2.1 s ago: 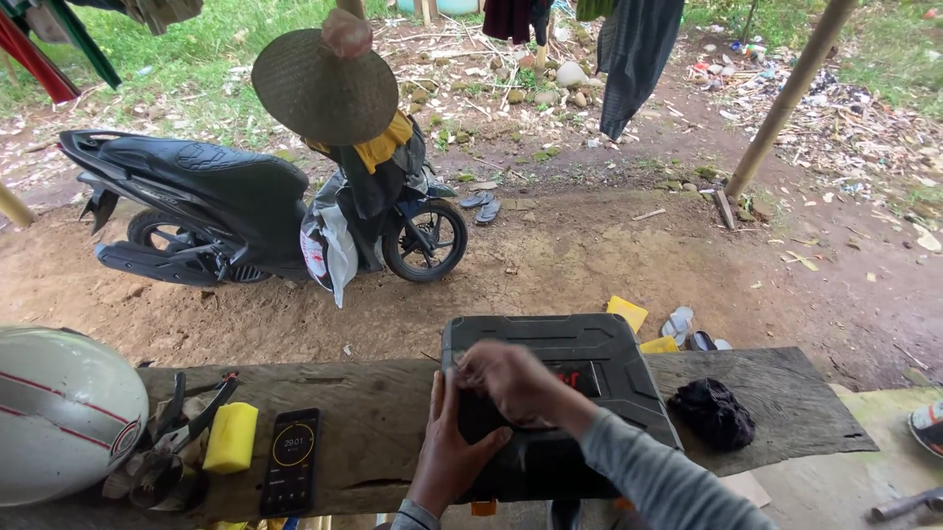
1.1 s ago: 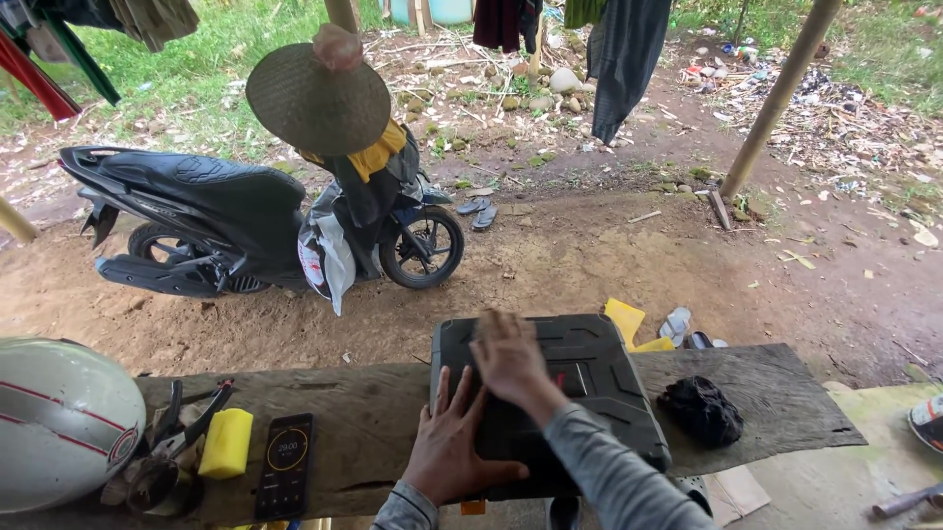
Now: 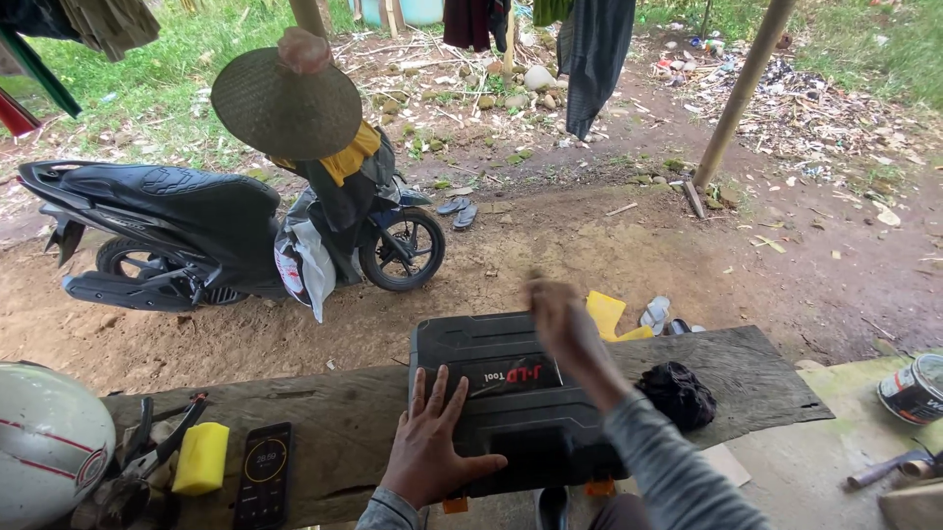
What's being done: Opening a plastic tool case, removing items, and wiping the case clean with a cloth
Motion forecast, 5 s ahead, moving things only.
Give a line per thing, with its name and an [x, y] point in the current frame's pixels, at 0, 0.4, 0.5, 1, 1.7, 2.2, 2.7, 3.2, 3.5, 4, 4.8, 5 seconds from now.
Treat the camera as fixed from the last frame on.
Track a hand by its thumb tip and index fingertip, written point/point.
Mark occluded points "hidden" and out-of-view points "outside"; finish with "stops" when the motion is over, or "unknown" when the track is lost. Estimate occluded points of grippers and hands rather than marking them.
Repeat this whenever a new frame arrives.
brown patterned cloth: [542, 291] [464, 339] [488, 329] [570, 316] [555, 319] [586, 381] [584, 374] [556, 315] [586, 326] [511, 341] [512, 316] [536, 309]
left hand: [503, 462]/[464, 379] [503, 462]/[464, 377] [503, 461]/[463, 379] [504, 461]/[465, 379] [536, 462]/[516, 379] [536, 445]/[517, 378] [533, 455]/[518, 381] [531, 457]/[517, 380] [532, 456]/[516, 381] [533, 447]/[514, 380] stops
right hand: [537, 290]/[528, 309] [473, 358]/[461, 332] [498, 352]/[487, 325] [580, 336]/[569, 327] [556, 344]/[554, 319] [594, 417]/[584, 387] [588, 406]/[583, 375] [563, 321]/[559, 305] [533, 309]/[534, 313] [442, 318]/[449, 327] [510, 318]/[501, 309] [547, 326]/[535, 303]

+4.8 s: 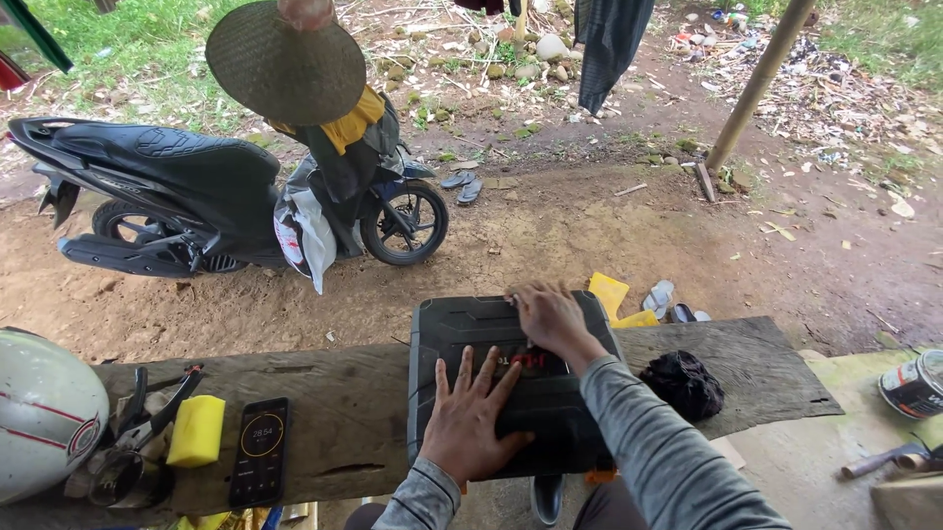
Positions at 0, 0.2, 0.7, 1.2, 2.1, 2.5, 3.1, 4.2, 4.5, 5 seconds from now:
brown patterned cloth: [519, 299] [545, 292] [581, 321] [576, 321] [596, 385] [625, 379] [594, 365] stops
left hand: [533, 436]/[519, 364] [533, 436]/[518, 362] [531, 435]/[509, 360] [535, 427]/[507, 357] [513, 429]/[486, 365] [458, 389]/[406, 361] stops
right hand: [517, 300]/[508, 290] [556, 310]/[544, 286] [595, 350]/[583, 324] [583, 350]/[578, 321] [614, 433]/[600, 403] [651, 366]/[638, 349] [606, 394]/[607, 368] stops

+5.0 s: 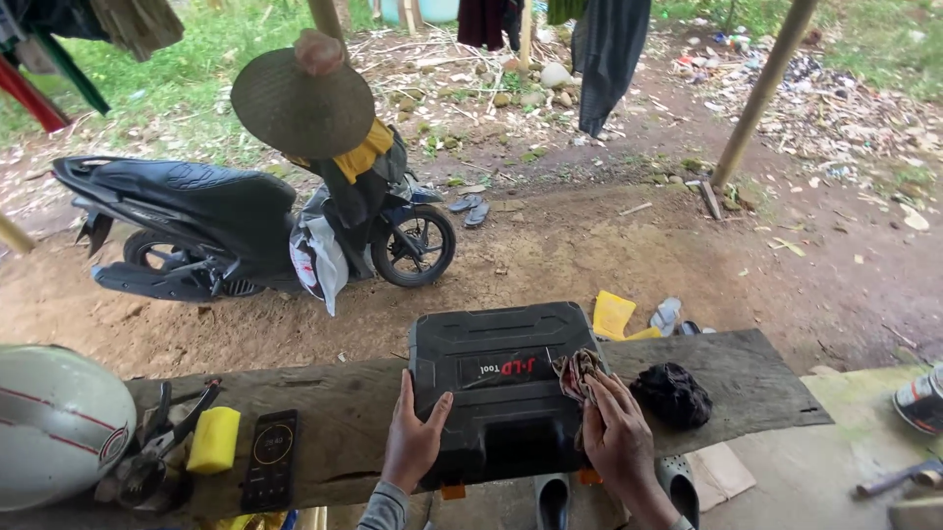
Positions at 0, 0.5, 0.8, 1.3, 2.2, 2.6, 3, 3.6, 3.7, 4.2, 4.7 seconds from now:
brown patterned cloth: [579, 374] [560, 371] [474, 386] [539, 399] [543, 350] [506, 339] [456, 335] [579, 316] [587, 328] [633, 460] [625, 413]
left hand: [448, 395]/[403, 372] [449, 401]/[405, 375] [443, 401]/[405, 376] [437, 401]/[403, 378] [435, 401]/[397, 380] [433, 400]/[402, 393] [430, 398]/[402, 392] [425, 397]/[400, 392] [426, 397]/[400, 394] [428, 403]/[407, 393] [432, 451]/[406, 463]
right hand: [592, 406]/[589, 379] [546, 410]/[558, 376] [459, 428]/[459, 389] [551, 435]/[545, 403] [539, 383]/[523, 364] [442, 324]/[446, 309] [435, 329]/[431, 311] [574, 296]/[566, 299] [584, 310]/[576, 309] [636, 423]/[617, 413] [637, 412]/[622, 399]

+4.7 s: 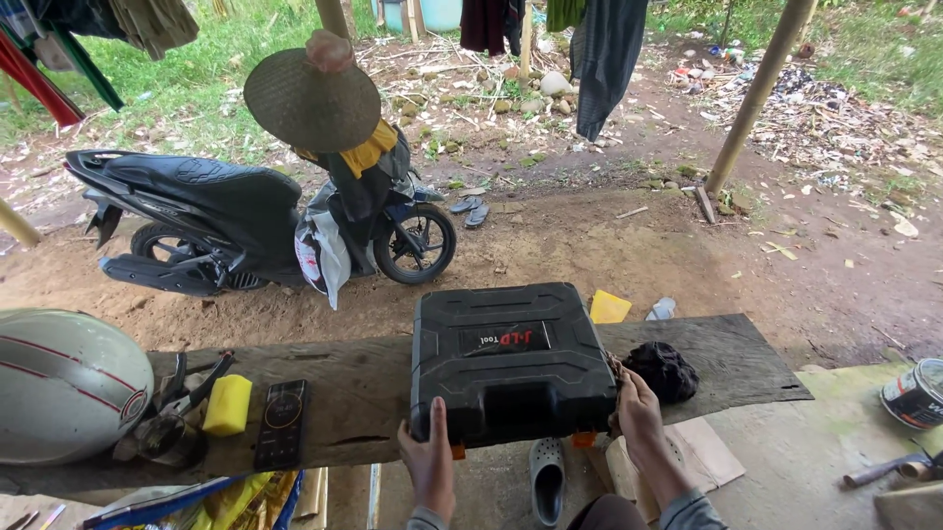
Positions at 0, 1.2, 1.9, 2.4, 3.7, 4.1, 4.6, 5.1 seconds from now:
black plastic tool case: [510, 364] [511, 359] [507, 361] [492, 359] [494, 315] [503, 312] stops
brown patterned cloth: [616, 377] [637, 410] [625, 386] [595, 367] [560, 419] [495, 452] [530, 428] [551, 264]
left hand: [437, 396]/[412, 414] [498, 411]/[504, 411] [491, 413]/[492, 412] [471, 405]/[468, 398] [470, 262]/[470, 271] [513, 250]/[507, 273] [527, 256]/[507, 255] [526, 253]/[504, 241]
right hand: [627, 375]/[613, 365] [653, 389]/[640, 405] [641, 371]/[626, 386] [600, 386]/[594, 362] [586, 368]/[552, 383] [530, 420]/[490, 423] [539, 408]/[529, 404] [530, 318]/[523, 273]

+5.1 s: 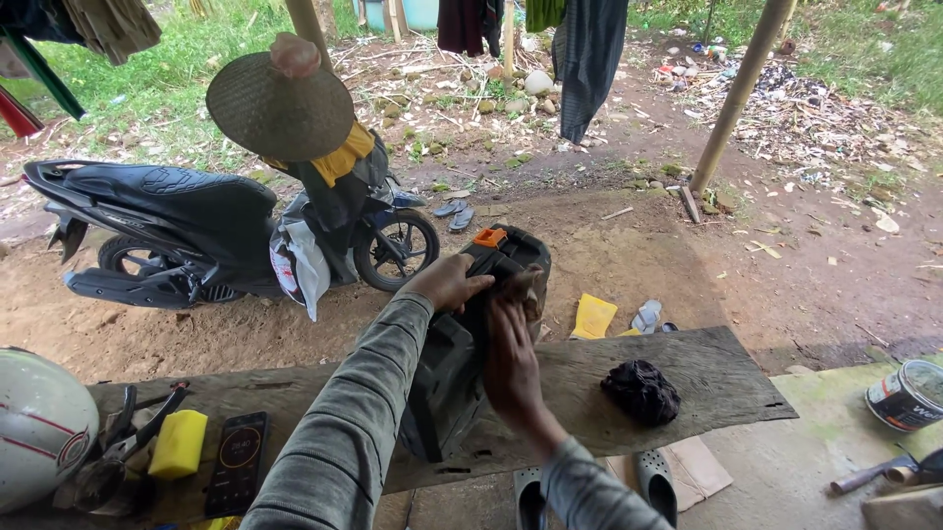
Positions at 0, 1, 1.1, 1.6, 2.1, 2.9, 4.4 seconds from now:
black plastic tool case: [471, 342] [468, 344] [465, 346] [468, 346] [469, 344] [473, 343] [487, 403]
brown patterned cloth: [519, 291] [493, 335] [475, 348] [505, 383] [517, 356] [519, 390] [549, 498]
left hand: [493, 279]/[473, 264] [490, 279]/[472, 287] [490, 279]/[472, 289] [490, 280]/[474, 288] [489, 276]/[472, 261] [483, 292]/[479, 284] [521, 476]/[525, 473]
right hand: [498, 349]/[489, 302] [467, 386]/[464, 344] [452, 396]/[452, 351] [523, 386]/[522, 352] [517, 358]/[517, 331] [520, 376]/[520, 374] [552, 471]/[555, 465]

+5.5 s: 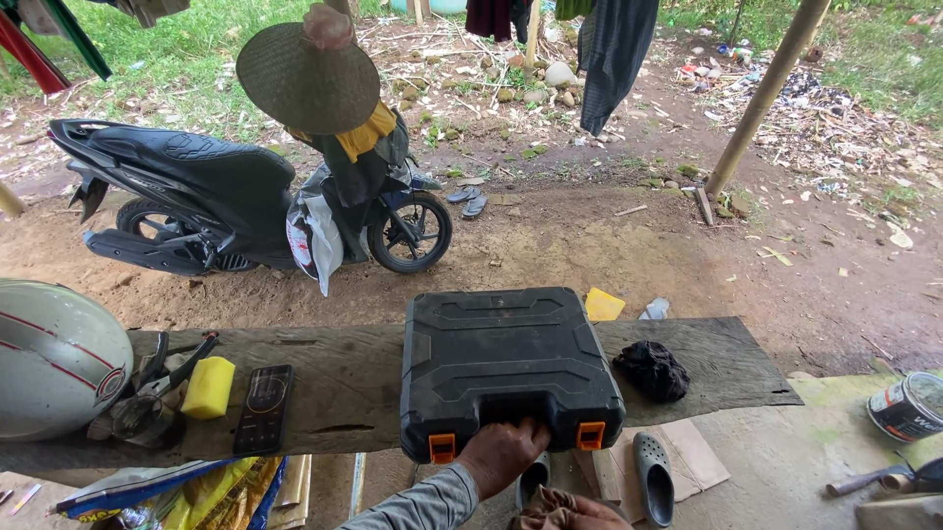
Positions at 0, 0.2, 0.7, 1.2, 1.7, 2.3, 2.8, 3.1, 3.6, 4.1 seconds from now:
brown patterned cloth: [542, 514] [568, 451] [548, 321] [548, 324] [549, 321] [475, 300] [435, 320] [505, 321] [548, 300] [487, 335]
left hand: [522, 439]/[549, 418] [528, 448]/[533, 443] [531, 448]/[541, 436] [527, 462]/[538, 446] [468, 349]/[449, 323] [448, 351]/[432, 322] [424, 333]/[412, 314] [428, 339]/[415, 316] [448, 333]/[442, 310] [440, 332]/[433, 306]
right hand: [567, 513]/[548, 491] [591, 434]/[575, 410] [526, 358]/[535, 323] [530, 362]/[535, 328] [538, 349]/[541, 321] [454, 323]/[460, 302] [459, 366]/[437, 341] [526, 365]/[513, 341] [526, 335]/[529, 311] [503, 388]/[485, 362]

